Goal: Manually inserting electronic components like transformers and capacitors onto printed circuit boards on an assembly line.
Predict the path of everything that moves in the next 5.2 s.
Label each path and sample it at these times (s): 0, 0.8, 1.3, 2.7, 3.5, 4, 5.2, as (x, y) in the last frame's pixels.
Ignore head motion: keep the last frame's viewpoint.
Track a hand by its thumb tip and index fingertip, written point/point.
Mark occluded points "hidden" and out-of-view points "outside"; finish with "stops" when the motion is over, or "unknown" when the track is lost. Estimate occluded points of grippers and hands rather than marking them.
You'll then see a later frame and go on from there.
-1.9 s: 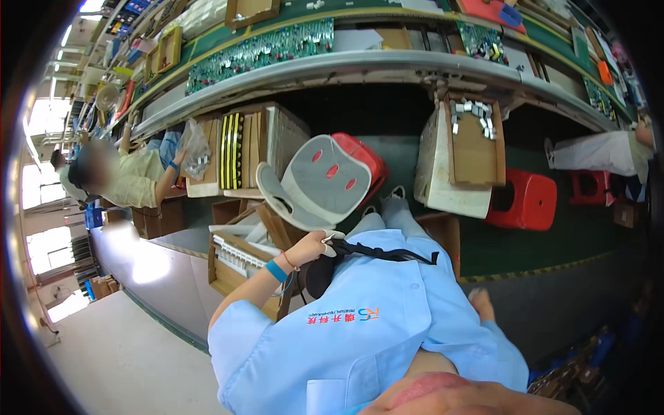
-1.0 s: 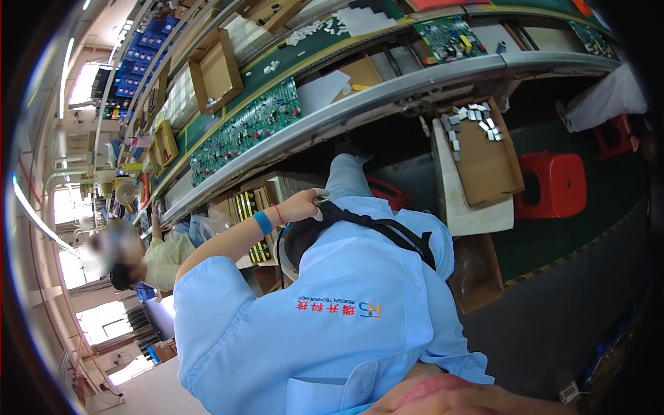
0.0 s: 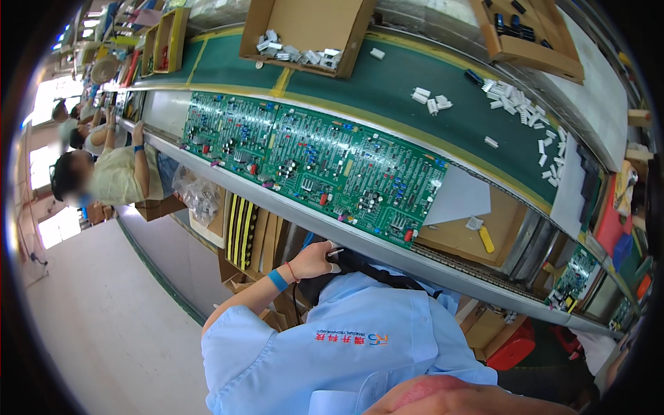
left hand: (338, 270)/(341, 249) (330, 256)/(328, 240) (255, 267)/(243, 262) (254, 230)/(242, 222) (275, 271)/(271, 259) (267, 201)/(263, 195) (271, 204)/(265, 195)
right hand: (452, 338)/(451, 338) (460, 292)/(460, 284) (453, 264)/(453, 251) (446, 265)/(446, 256) (430, 270)/(427, 263) (430, 271)/(430, 266) (469, 161)/(467, 141)

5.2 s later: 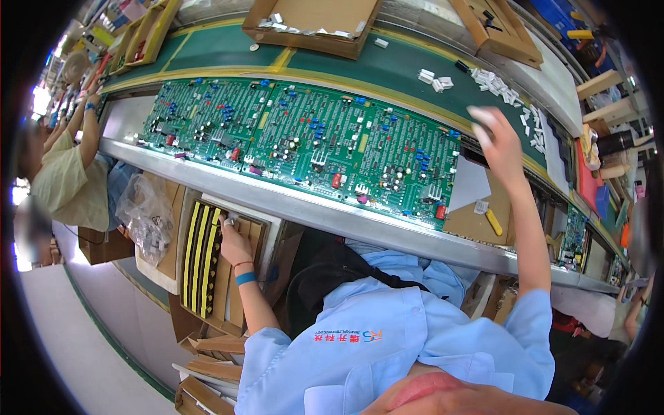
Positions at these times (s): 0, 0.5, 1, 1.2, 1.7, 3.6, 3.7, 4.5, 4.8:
left hand: (235, 233)/(228, 222) (231, 233)/(228, 221) (231, 235)/(228, 223) (232, 238)/(225, 229) (224, 243)/(219, 234) outside (198, 267)/(239, 227) (359, 259)/(374, 248) (357, 257)/(372, 250)
right hand: (476, 131)/(473, 111) (462, 85)/(460, 73) (476, 87)/(463, 66) (431, 60)/(423, 44) (446, 72)/(433, 30) (553, 168)/(542, 154) (501, 115)/(497, 93) (467, 101)/(456, 72) (465, 103)/(456, 82)

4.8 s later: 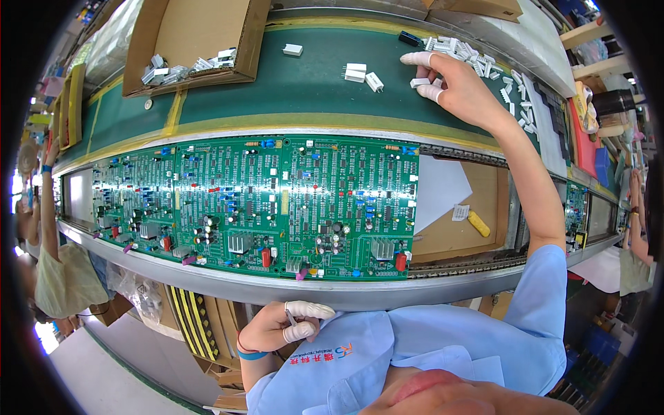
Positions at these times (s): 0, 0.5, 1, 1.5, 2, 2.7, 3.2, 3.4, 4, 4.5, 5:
shallow cardboard tray of metal parts: (197, 41) (197, 41) (197, 41) (197, 41) (190, 42) (153, 6) (213, 2) stops
bunch of white connectors: (472, 57) (472, 57) (472, 57) (472, 57) (472, 57) (472, 57) (472, 57) (472, 57) (504, 81) (526, 98) (524, 110)
left hand: (310, 328)/(328, 312) (305, 331)/(326, 315) (312, 331)/(331, 315) (310, 332)/(328, 317) (317, 323)/(334, 308) (313, 326)/(330, 310) (302, 321)/(311, 303) (300, 319)/(309, 301) (299, 307)/(304, 289) (307, 312)/(315, 293) (267, 332)/(274, 299)
right hand: (425, 91)/(408, 63) (385, 83)/(369, 39) (380, 77)/(347, 48) (370, 35)/(321, 13) (225, 9)/(257, 20) outside (278, 43)/(286, 36) (429, 53)/(418, 42) (439, 55)/(440, 46) (486, 80)/(487, 69) (510, 123)/(514, 105)

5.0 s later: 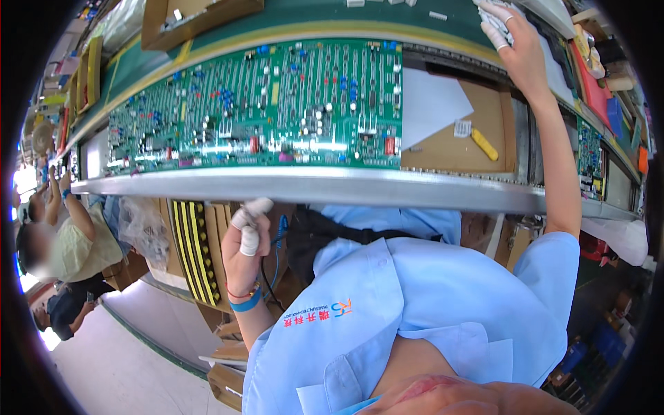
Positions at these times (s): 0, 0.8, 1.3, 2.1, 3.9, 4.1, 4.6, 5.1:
left hand: (247, 230)/(262, 203) (255, 212)/(262, 211) (262, 212)/(268, 213) (294, 194)/(295, 186) outside outside (243, 142)/(242, 131) (259, 110)/(290, 67)
right hand: (486, 25)/(486, 7) (482, 51)/(484, 35) (439, 24)/(436, 10) (435, 1)/outside (484, 16)/(477, 9) (493, 24)/(489, 15) (481, 27)/(475, 19) (479, 21)/(470, 8)

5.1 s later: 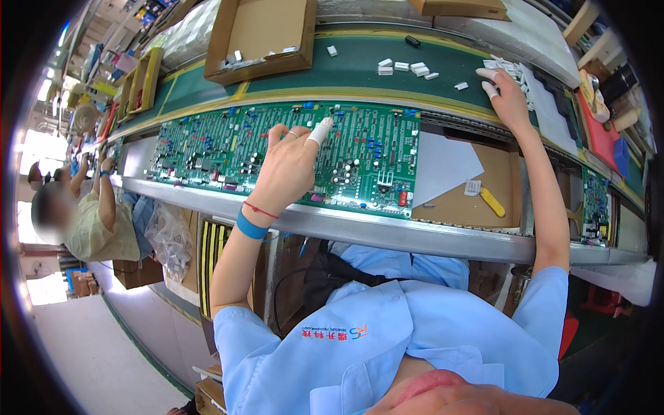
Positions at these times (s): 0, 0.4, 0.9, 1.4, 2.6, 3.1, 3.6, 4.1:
green circuit board: (370, 158) (382, 159) (417, 168) stops
long white pin connector: (461, 85) (461, 85) (461, 85) hidden (343, 189) (351, 187) (359, 189) (362, 189)
left hand: (298, 156)/(327, 123) (313, 161)/(344, 129) (440, 94)/(443, 90) (462, 82)/(461, 81) (340, 195)/(341, 192) (347, 193)/(342, 197) (356, 191)/(345, 196) (424, 86)/(420, 84)
right hand: (488, 83)/(480, 71) (492, 83)/(487, 75) (496, 86)/(492, 79) (506, 87)/(494, 69) (414, 106)/(415, 102) (409, 109)/(410, 105) (498, 87)/(501, 82) (507, 87)/(502, 78)

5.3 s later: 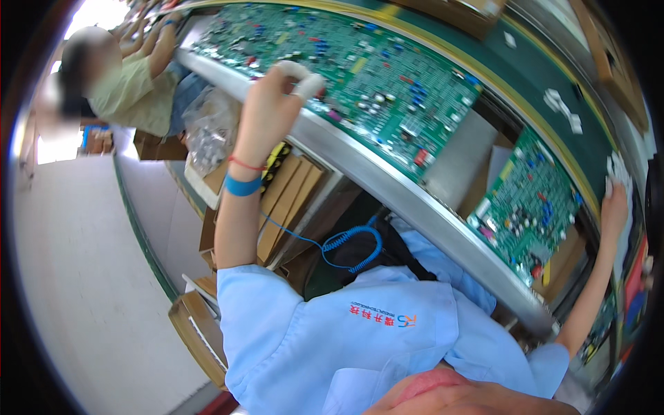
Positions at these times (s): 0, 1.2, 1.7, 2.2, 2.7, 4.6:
green circuit board: (410, 104) (455, 138) (472, 157) stops
long white pin connector: hidden (557, 125) (485, 94) (486, 96) (486, 96) hidden
long white pin connector: hidden hidden (391, 126) (408, 136) (405, 144) hidden
left hand: (321, 81)/(312, 80) (399, 135)/(387, 127) (409, 132)/(400, 123) (402, 136)/(394, 133) (398, 140)/(384, 139) outside
right hand: (612, 188)/(614, 179) (562, 130)/(564, 124) (496, 89)/(488, 73) (507, 106)/(509, 92) (566, 161)/(565, 144) unknown

